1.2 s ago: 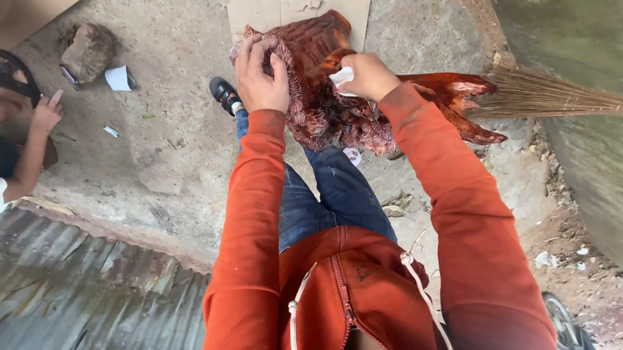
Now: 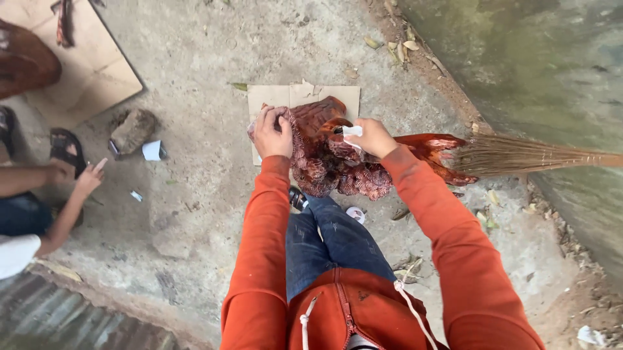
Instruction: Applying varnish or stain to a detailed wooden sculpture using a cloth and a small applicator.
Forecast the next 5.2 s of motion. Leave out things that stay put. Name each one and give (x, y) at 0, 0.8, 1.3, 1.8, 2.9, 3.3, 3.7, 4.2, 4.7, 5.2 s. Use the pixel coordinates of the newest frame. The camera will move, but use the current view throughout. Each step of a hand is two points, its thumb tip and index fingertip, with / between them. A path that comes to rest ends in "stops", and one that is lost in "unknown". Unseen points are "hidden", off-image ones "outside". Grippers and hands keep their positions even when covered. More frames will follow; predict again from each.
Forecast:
small folded white cloth: (352, 135) (355, 132) (357, 138) (349, 132) (367, 133) (371, 138) (472, 197) (436, 216) (359, 222) (394, 267)
left hand: (282, 119)/(283, 111) (283, 119)/(286, 112) (281, 123)/(278, 124) (281, 113)/(274, 111) (273, 118)/(277, 108) (271, 115)/(280, 108) (268, 114)/(276, 110) (339, 157)/(343, 140) (319, 167)/(318, 151) (323, 168)/(321, 154)
right hand: (345, 141)/(354, 134) (349, 137)/(352, 132) (352, 147)/(354, 140) (343, 140)/(347, 132) (358, 134)/(362, 120) (363, 136)/(372, 135) (465, 189)/(474, 196) (433, 208)/(440, 211) (360, 215)/(361, 215) (396, 262)/(395, 264)

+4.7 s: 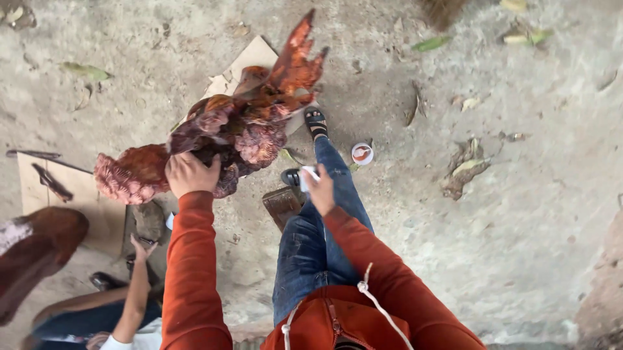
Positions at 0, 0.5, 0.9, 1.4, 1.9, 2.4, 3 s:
small folded white cloth: (309, 177) (385, 193) (399, 171) (365, 22) (388, 34) (397, 174) (368, 145)
left hand: (215, 161)/(187, 153) (215, 161)/(188, 155) (217, 162)/(188, 157) (244, 139)/(225, 149) (252, 135)/(227, 146) (244, 137)/(210, 144) (250, 150)/(217, 144)
right hand: (300, 171)/(308, 167) (383, 185)/(386, 188) (393, 161)/(396, 166) (356, 7)/(362, 14) (381, 24)/(378, 24) (393, 166)/(396, 166) (366, 135)/(361, 141)

